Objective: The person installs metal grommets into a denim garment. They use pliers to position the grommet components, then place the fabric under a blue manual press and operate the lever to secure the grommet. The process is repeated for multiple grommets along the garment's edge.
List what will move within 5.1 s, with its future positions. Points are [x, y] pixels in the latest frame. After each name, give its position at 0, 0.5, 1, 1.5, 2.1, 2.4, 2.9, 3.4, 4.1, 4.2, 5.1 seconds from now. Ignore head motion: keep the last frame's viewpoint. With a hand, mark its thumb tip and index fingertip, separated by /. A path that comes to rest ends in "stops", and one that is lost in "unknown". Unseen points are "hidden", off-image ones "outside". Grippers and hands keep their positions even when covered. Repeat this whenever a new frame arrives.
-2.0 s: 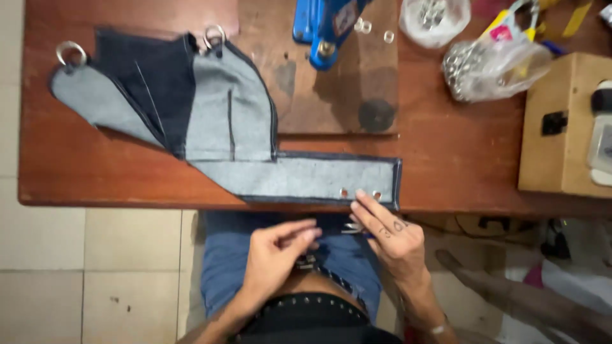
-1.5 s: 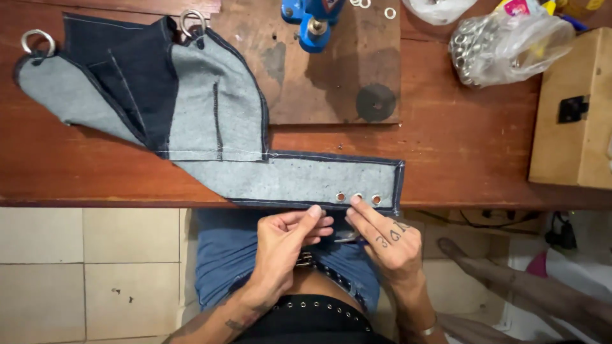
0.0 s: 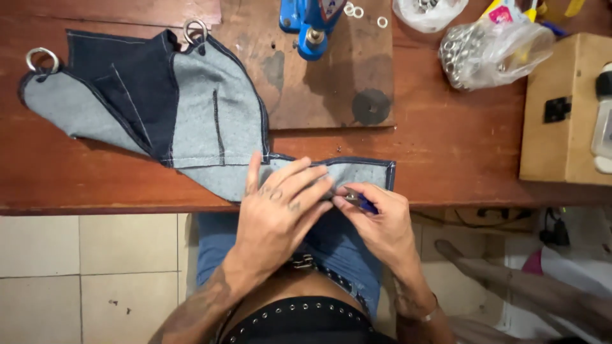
purple thread snips: [360, 201] [377, 197] [370, 202] [353, 202] [352, 200] [352, 199] [349, 195] [385, 202] [353, 201] stops
left hand: [330, 201]/[330, 178] [324, 190]/[325, 184] [325, 187]/[327, 184] [326, 190]/[327, 186] [327, 191]/[327, 187] [327, 192]/[328, 188] [337, 190]/[334, 187] [331, 199]/[331, 182] [329, 192]/[331, 188] stops
right hand: [336, 203]/[339, 191] [345, 213]/[357, 184] [368, 214]/[383, 192] [348, 210]/[375, 209] [348, 209]/[374, 207] [348, 207]/[374, 208] [354, 202]/[363, 202] [375, 210]/[375, 188] [349, 209]/[353, 198] [348, 209]/[353, 199] [348, 205]/[356, 203]

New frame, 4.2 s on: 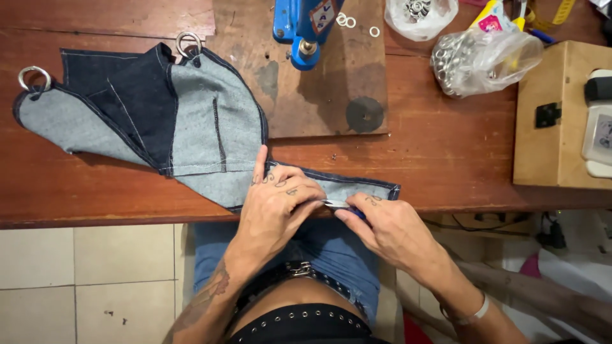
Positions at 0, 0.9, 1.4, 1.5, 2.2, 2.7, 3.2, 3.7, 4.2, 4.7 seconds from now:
purple thread snips: [347, 207] [349, 207] [353, 211] [354, 211] [353, 209] [356, 206] [356, 205] [355, 204] [372, 193] [386, 183]
left hand: [323, 200]/[326, 197] [325, 200]/[328, 199] [324, 200]/[327, 196] [325, 201]/[327, 195] [325, 199]/[328, 196] [325, 201]/[328, 196] [326, 200]/[326, 196] [325, 199]/[326, 195] [326, 198]/[327, 193] [293, 201]/[297, 155]
right hand: [343, 217]/[348, 206] [343, 212]/[351, 210] [338, 209]/[337, 217] [338, 209]/[335, 220] [340, 211]/[341, 210] [342, 205]/[343, 211] [340, 206]/[342, 206] [337, 203]/[339, 206] [345, 192]/[339, 205] [358, 192]/[381, 170]

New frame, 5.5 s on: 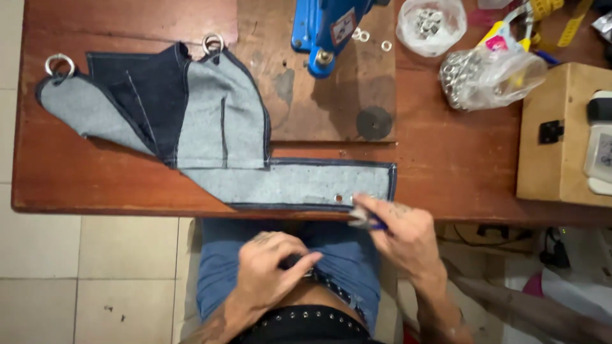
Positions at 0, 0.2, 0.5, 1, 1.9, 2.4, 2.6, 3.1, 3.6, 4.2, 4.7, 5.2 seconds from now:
denim garment: [223, 148] [223, 148] [223, 148] [223, 148] [223, 148] [223, 148] [225, 147] [220, 143] [216, 88] [219, 77] [213, 78] [210, 77]
purple thread snips: [369, 219] [380, 189] [442, 144] [457, 148] stops
left hand: [322, 255]/[305, 258] [326, 247]/[308, 254] [267, 210]/[271, 192] [259, 179]/[266, 170] [249, 188]/[257, 175] [259, 192]/[258, 168] [298, 188]/[301, 143] [280, 168]/[287, 148] [303, 56]/[294, 62] [308, 32]/[294, 32] [313, 33]/outside [319, 58]/[326, 46]
right hand: [359, 218]/[357, 198] [375, 195]/[364, 174] [438, 152]/[452, 136] [474, 87]/[476, 85] [341, 61]/[353, 51] [344, 108]/[365, 96] [329, 196]/[339, 135] [331, 179]/[337, 147] [344, 57]/[350, 50] [341, 51]/[348, 24] [338, 57]/[349, 17] [342, 45]/outside

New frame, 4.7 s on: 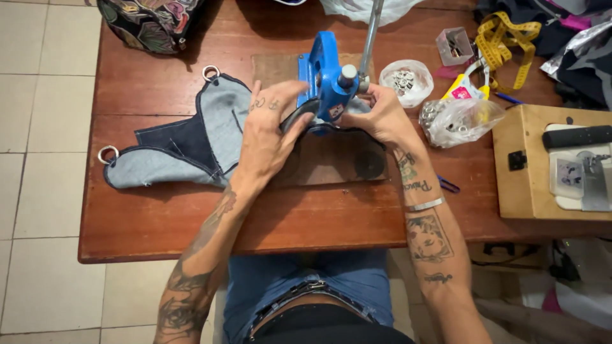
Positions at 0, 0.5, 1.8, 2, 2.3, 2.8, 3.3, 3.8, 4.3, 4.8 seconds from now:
left hand: [312, 113]/[307, 84] [318, 127]/[322, 119] [326, 125]/[324, 118] [325, 126]/[323, 117] [325, 126]/[323, 116] [324, 130]/[318, 98] [324, 130]/[327, 111] stops
right hand: [332, 123]/[337, 93] [334, 118]/[356, 86] [331, 125]/[333, 119] [333, 127]/[336, 123] [332, 125]/[335, 122] [328, 127]/[329, 117] [324, 130]/[336, 100] [330, 127]/[331, 117] [332, 129]/[334, 119] [378, 102]/[385, 97]

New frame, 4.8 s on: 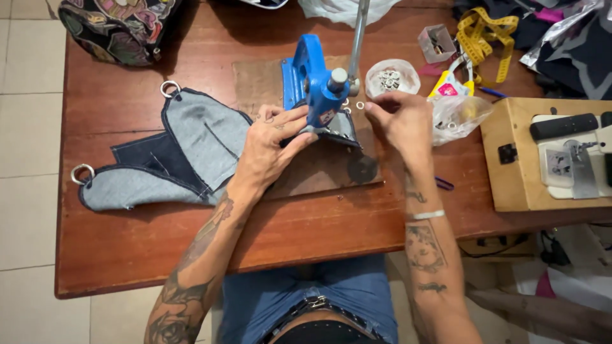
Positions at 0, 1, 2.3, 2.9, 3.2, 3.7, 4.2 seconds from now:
denim garment: [224, 164] [223, 162] [223, 161] [243, 160] [251, 163] [224, 154] [231, 153]
small metal washer: [361, 105] [317, 129] [310, 128] hidden hidden hidden hidden
metal press lever: [361, 29] [361, 29] [361, 29] [361, 29] [406, 36] [435, 204] [406, 210]
blue handle grip: hidden hidden hidden hidden hidden [473, 331] outside
left hand: [310, 135]/[316, 117] [313, 136]/[318, 114] [315, 137]/[318, 113] [289, 56]/[286, 19] [429, 65]/[407, 44] outside/[489, 315] outside
right hand: [365, 104]/[372, 98] [322, 132]/[330, 128] [315, 138]/[317, 117] [320, 125]/[321, 113] [314, 133]/[324, 125] [328, 129]/[323, 97] [299, 81]/[301, 31]

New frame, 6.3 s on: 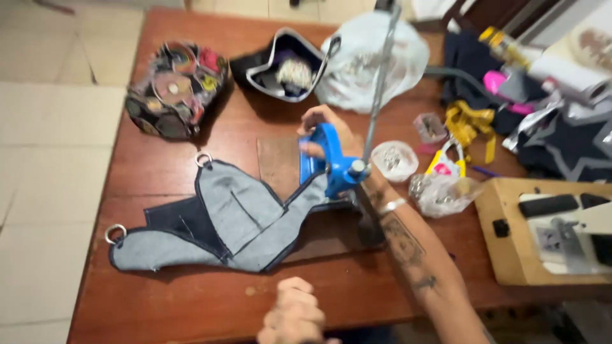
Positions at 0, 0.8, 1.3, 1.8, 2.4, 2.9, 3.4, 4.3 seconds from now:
metal press lever: [382, 81] [440, 119] [435, 109] [444, 114] [412, 109] [434, 120] [464, 165] [451, 116]
blue handle grip: hidden [326, 53] [565, 69] outside outside outside [579, 71] hidden
left hand: [303, 318]/[313, 333] [277, 10]/[314, 21] outside/[575, 23] outside outside outside outside/[567, 102] [475, 130]/[479, 138]
right hand: [303, 148]/[306, 121] [473, 104]/[426, 115] [447, 113]/[415, 120] [453, 116]/[415, 123] [428, 98]/[397, 119] [467, 114]/[420, 127] outside [499, 19]/outside

